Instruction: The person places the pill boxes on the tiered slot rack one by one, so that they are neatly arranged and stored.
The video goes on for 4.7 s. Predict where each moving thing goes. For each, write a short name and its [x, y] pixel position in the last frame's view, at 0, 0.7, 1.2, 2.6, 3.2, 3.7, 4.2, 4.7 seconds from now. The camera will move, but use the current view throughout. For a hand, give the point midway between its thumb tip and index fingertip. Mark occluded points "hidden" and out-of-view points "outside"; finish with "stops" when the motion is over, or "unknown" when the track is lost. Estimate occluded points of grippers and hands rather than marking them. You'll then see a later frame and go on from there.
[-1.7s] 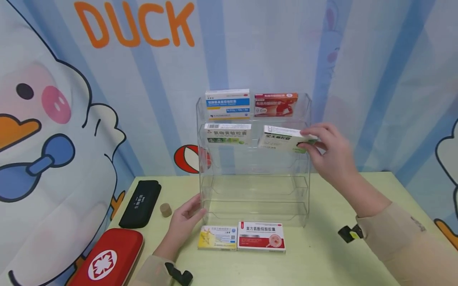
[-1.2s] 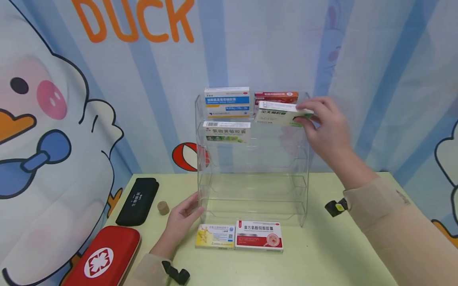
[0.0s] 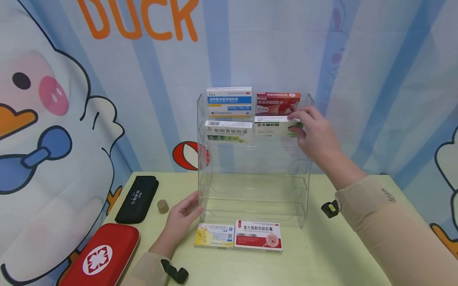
right hand: [284, 125] [284, 128] [287, 132] [265, 210] [266, 222] [264, 227] stops

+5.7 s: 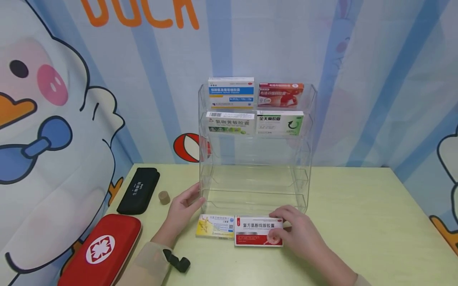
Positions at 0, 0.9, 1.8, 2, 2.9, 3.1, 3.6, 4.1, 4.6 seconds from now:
white and red pill box: [258, 231] [257, 202] [250, 147] [246, 143] [234, 146] [233, 147] stops
right hand: [266, 218] [267, 198] [261, 147] [257, 144] [243, 145] [242, 145] [240, 147] [241, 147] [245, 150]

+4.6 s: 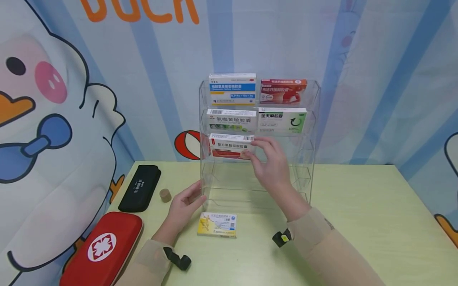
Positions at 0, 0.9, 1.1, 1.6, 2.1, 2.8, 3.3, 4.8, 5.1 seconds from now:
white and yellow pill box: [218, 225] [218, 225] [218, 225] [218, 225] [217, 225] [217, 224] [217, 230] [268, 175] [276, 155]
right hand: [246, 148] [238, 180] [233, 190] [229, 207] [228, 214] [227, 218] [227, 217] [278, 171] [286, 156]

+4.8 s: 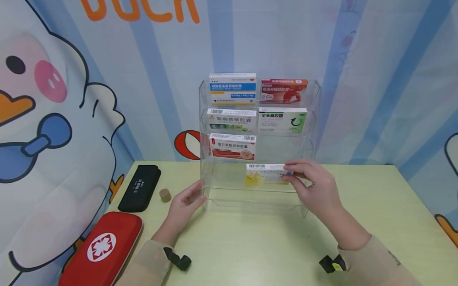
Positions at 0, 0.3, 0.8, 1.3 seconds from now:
white and yellow pill box: [268, 175] [276, 155] [285, 138] [281, 143]
right hand: [278, 171] [287, 156] [296, 137] [290, 143]

